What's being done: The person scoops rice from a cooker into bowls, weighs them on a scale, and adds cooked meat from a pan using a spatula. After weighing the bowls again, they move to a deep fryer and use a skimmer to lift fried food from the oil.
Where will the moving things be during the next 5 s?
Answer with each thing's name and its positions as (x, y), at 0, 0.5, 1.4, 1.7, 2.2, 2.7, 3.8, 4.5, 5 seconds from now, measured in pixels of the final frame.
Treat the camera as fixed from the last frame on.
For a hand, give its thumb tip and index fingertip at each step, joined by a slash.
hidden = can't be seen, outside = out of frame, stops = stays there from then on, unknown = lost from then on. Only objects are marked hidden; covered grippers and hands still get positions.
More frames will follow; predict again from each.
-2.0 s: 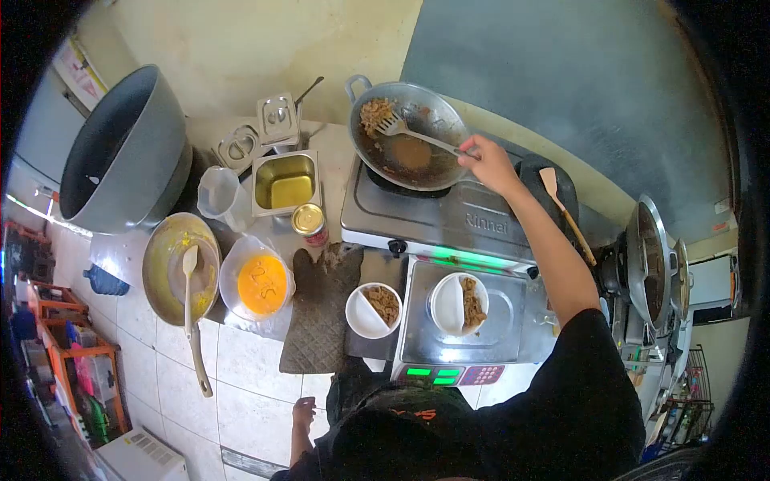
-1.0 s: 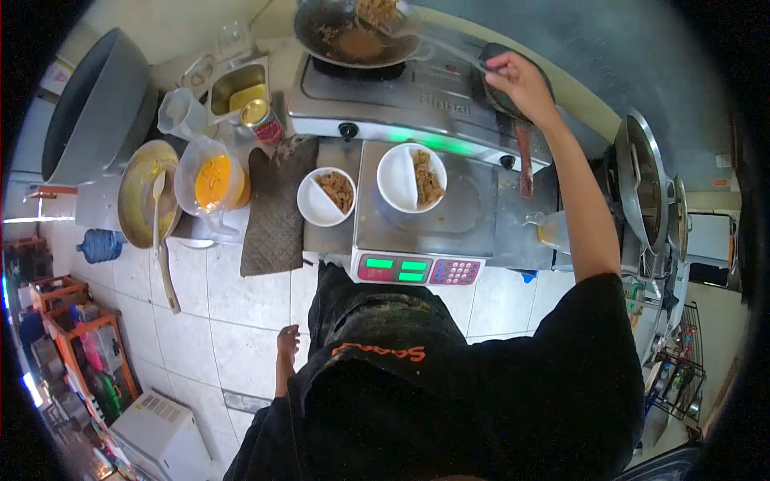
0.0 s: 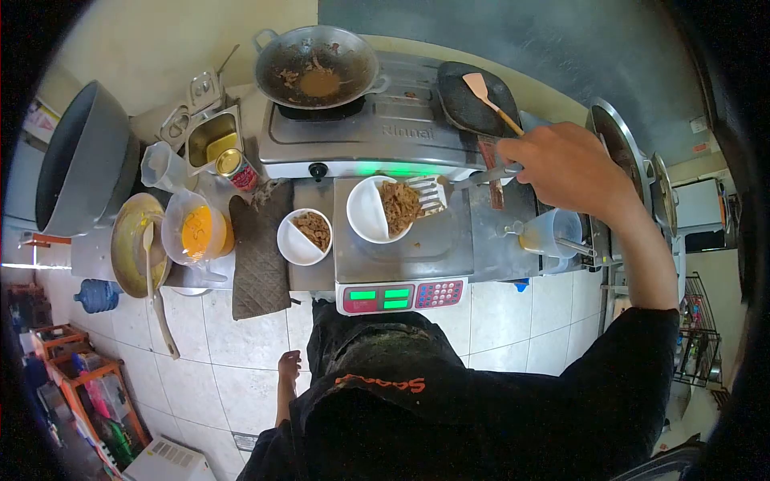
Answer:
slotted metal spatula: (463, 183) (451, 181) (447, 167) (394, 52) (330, 74) (314, 62) (443, 119) (464, 192) (466, 191)
left hand: (298, 351)/(298, 350) (296, 349)/(295, 348) (294, 349)/(295, 348) (287, 351)/(288, 351) (277, 351)/(278, 351) (276, 343)/(277, 345) (293, 350)/(295, 348) (306, 361)/(307, 360) (302, 359)/(303, 357)
right hand: (532, 177)/(527, 164) (522, 179)/(516, 167) (533, 168)/(528, 153) (469, 62)/(466, 51) (373, 73)/(376, 65) (355, 69)/(360, 62) (518, 136)/(513, 125) (535, 197)/(532, 185) (544, 202)/(541, 187)

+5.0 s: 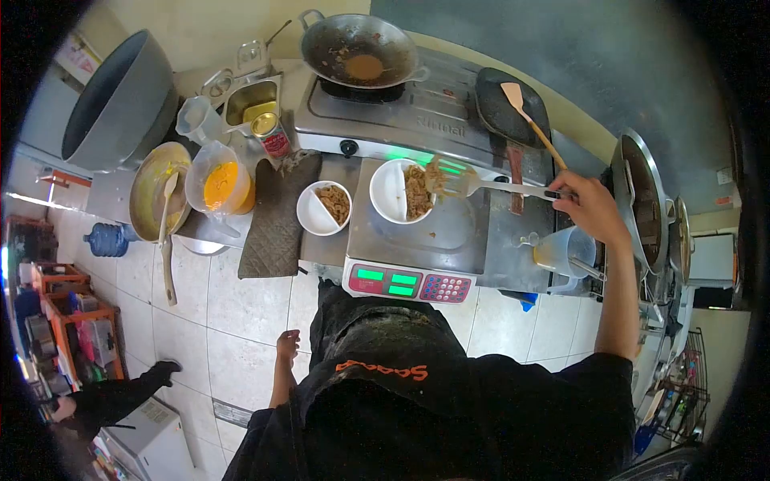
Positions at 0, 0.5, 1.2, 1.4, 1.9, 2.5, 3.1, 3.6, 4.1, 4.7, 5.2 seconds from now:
slotted metal spatula: (487, 184) (388, 167) (306, 183) (311, 167) (329, 171) (331, 164) (418, 56) (479, 193) (488, 191) (416, 71) hidden
left hand: (298, 332)/(299, 331) (292, 328)/(293, 327) (296, 329)/(299, 328) (291, 320)/(293, 319) (290, 307)/(291, 307) (289, 301)/(289, 299) (301, 217)/(298, 212) (369, 200)/(366, 190) (376, 192)/(369, 185) (406, 311)/(410, 306) (477, 352)/(469, 348)
right hand: (562, 206)/(560, 190) (468, 157)/(460, 144) (364, 161)/(359, 157) (365, 161)/(360, 156) (380, 182)/(373, 175) (399, 178)/(389, 168) (470, 92)/(475, 81) (545, 220)/(544, 203) (542, 236)/(545, 222) (430, 104)/(436, 89) (490, 399)/(487, 397)

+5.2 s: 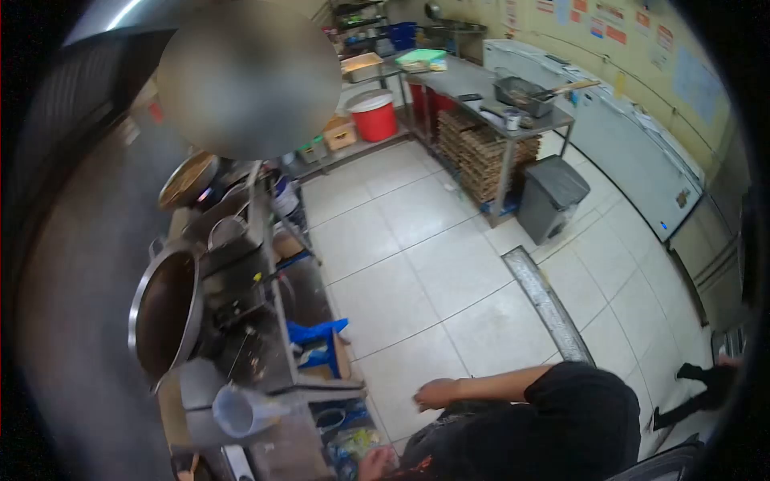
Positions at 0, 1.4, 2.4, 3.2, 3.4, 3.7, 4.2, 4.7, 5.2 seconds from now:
wire spider skimmer with wooden handle: (541, 96) (541, 96) (541, 96) (541, 96) (541, 96) (541, 96) (543, 103) (549, 95) (465, 53)
left hand: (380, 448)/(384, 446) (288, 156)/(290, 162) (260, 170)/(261, 172) (331, 158)/(334, 160) (358, 152)/(359, 157) (380, 142)/(377, 147) (427, 141)/(429, 146) (436, 132)/(438, 133) (413, 139)/(408, 139)
right hand: (416, 420)/(421, 410) (402, 150)/(406, 152) (371, 141)/(373, 145) (367, 133)/(369, 136) (394, 130)/(396, 132) (443, 86)/(444, 91) (556, 85)/(557, 85) (566, 73)/(565, 72) (485, 53)/(487, 52)

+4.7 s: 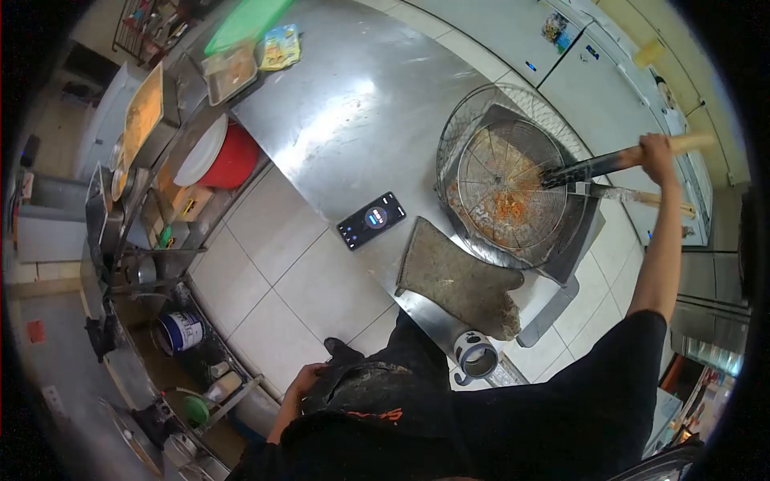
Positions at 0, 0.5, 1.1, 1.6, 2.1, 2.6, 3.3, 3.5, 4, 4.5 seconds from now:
wire spider skimmer with wooden handle: (577, 172) (345, 117) (98, 428) (136, 480) (141, 480) outside outside outside outside outside
fine mesh metal skimmer: (211, 480) (211, 480) (211, 480) (211, 480) (211, 480) (211, 480) outside outside outside (125, 449)
left hand: (329, 379)/(333, 369) (296, 366)/(287, 357) (188, 460)/(174, 461) (165, 455)/(158, 464) (149, 461)/(134, 459) outside outside outside outside outside
right hand: (644, 150)/(644, 145) (433, 244)/(446, 229) (141, 464)/(129, 454) (138, 478)/outside (138, 476)/(141, 479) (159, 479)/(168, 477) (184, 470)/(184, 473) (175, 467)/(177, 473) (145, 462)/(146, 468) (101, 416)/(104, 424)

